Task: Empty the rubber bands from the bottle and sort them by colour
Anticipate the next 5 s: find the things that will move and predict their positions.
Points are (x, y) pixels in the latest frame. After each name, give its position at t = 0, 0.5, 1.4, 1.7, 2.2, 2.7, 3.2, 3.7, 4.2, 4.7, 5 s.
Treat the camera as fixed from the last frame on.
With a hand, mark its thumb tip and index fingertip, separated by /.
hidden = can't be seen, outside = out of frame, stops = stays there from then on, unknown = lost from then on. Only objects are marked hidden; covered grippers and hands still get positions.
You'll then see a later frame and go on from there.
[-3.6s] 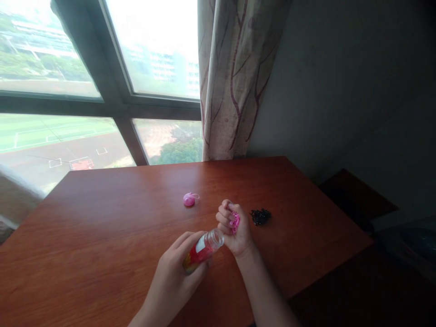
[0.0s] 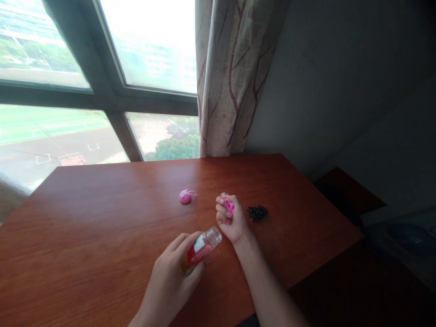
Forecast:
clear plastic bottle: (202, 248) (203, 249) (201, 247) (182, 242) (179, 242) (183, 243) (149, 257) (153, 256) (204, 238) (208, 240) (209, 239)
bunch of pink rubber bands: (229, 207) (228, 210) (224, 217) (227, 217) (223, 220) (218, 223) (221, 220) (225, 217) (228, 213) (230, 213) (229, 216)
left hand: (200, 256)/(208, 238) (201, 256)/(208, 239) (201, 253)/(206, 239) (191, 247)/(189, 231) (189, 246)/(186, 230) (191, 247)/(190, 231) (164, 261)/(159, 241) (167, 262)/(163, 239) (208, 245)/(213, 231) (208, 247)/(214, 239) (205, 248)/(212, 241)
right hand: (224, 197)/(228, 201) (225, 194)/(222, 197) (222, 193)/(223, 199) (225, 189)/(224, 202) (203, 231)/(205, 227) (208, 220)/(209, 225) (156, 236)/(156, 224) (163, 227)/(166, 225) (223, 196)/(224, 202) (234, 186)/(231, 198) (233, 187)/(231, 199)

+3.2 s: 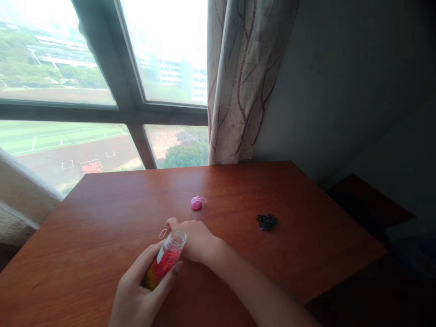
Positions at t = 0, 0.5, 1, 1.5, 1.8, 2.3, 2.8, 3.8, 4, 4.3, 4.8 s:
clear plastic bottle: (165, 260) (168, 259) (215, 244) (219, 246) (220, 245) (219, 246) (218, 243) stops
bunch of pink rubber bands: (232, 227) (235, 224) (239, 221) (240, 220) (239, 224) (234, 230) (234, 227) (233, 224) (230, 226) stops
left hand: (178, 265)/(174, 245) (181, 266)/(177, 244) (219, 251)/(224, 238) (219, 254)/(225, 246) (216, 254)/(223, 248) (216, 253)/(222, 243) (215, 254)/(220, 245) (216, 253)/(220, 243) (215, 253)/(219, 242) (214, 253)/(218, 240) (216, 250)/(220, 236)
right hand: (170, 240)/(170, 228) (176, 232)/(179, 230) (234, 203)/(235, 209) (244, 193)/(241, 205) (243, 194)/(241, 206) (245, 196)/(239, 212) (245, 198)/(240, 215) (237, 199)/(233, 205) (236, 201)/(229, 208) (234, 201)/(230, 209) (233, 201)/(226, 208)

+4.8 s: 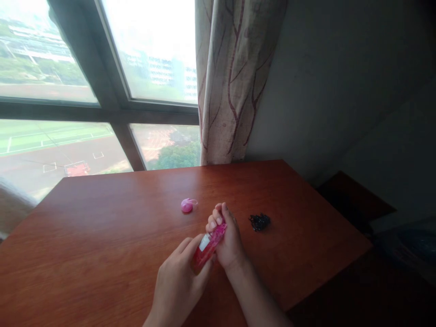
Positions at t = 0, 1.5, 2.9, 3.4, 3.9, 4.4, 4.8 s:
bunch of pink rubber bands: (219, 233) (215, 238) (213, 241) (218, 235) (219, 238) (215, 236) (214, 241)
left hand: (207, 256)/(211, 240) (206, 258)/(210, 245) (206, 258)/(211, 243) (205, 260)/(212, 244) (207, 262)/(212, 249) (206, 259)/(210, 243) (207, 257)/(210, 244)
right hand: (224, 204)/(217, 211) (211, 231)/(215, 225) (210, 231)/(214, 224) (219, 210)/(211, 212) (226, 204)/(219, 207) (217, 227)/(217, 207) (210, 232)/(214, 217)

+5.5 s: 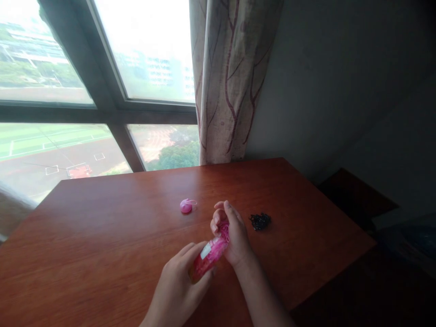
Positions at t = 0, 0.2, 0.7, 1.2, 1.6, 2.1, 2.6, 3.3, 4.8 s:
bunch of pink rubber bands: (220, 242) (217, 246) (214, 238) (209, 243) (212, 250) (210, 244) (214, 252) (208, 258) (211, 253)
left hand: (207, 268)/(214, 259) (207, 268)/(214, 257) (209, 260)/(211, 248) (207, 257)/(209, 242) (208, 261)/(211, 238) (211, 259)/(213, 238) (213, 262)/(217, 242) (204, 263)/(213, 243) (205, 261)/(210, 244)
right hand: (225, 202)/(217, 209) (220, 205)/(214, 214) (225, 209)/(211, 210) (213, 233)/(212, 209) (214, 244)/(201, 235) (216, 222)/(199, 217) (218, 254)/(203, 232) (236, 280)/(219, 275) (247, 213)/(248, 217)

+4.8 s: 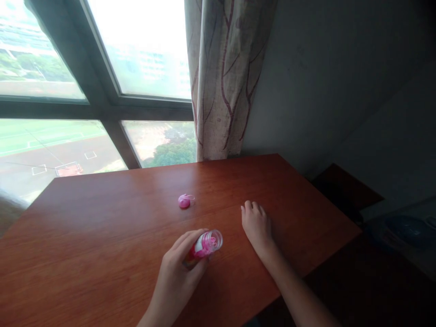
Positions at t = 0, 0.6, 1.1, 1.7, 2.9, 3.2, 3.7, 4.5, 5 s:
bunch of black rubber bands: hidden (258, 206) (241, 212) (231, 213) (231, 216) (230, 216) (231, 217) (229, 221) (225, 226)
right hand: (244, 206)/(244, 211) (250, 199)/(251, 209) (237, 196)/(238, 201) (233, 197)/(232, 202) (233, 199)/(234, 202) (233, 198)/(235, 201) (235, 199)/(236, 201) (234, 193)/(232, 207) (235, 196)/(230, 216)

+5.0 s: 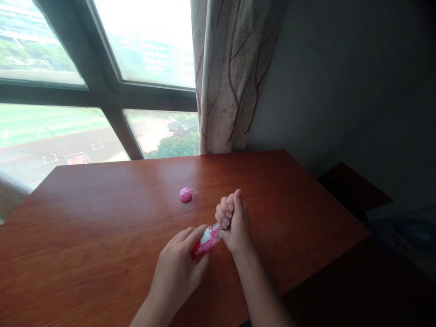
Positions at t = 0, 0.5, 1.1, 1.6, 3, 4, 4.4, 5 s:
bunch of black rubber bands: (228, 223) (226, 224) (224, 222) (224, 218) (221, 216) (222, 221) (216, 228) (226, 218)
right hand: (239, 191)/(232, 212) (240, 193)/(231, 212) (233, 193)/(226, 212) (234, 196)/(225, 213) (217, 212)/(216, 209) (221, 212)/(221, 201) (212, 219)/(216, 216) (232, 192)/(224, 201)

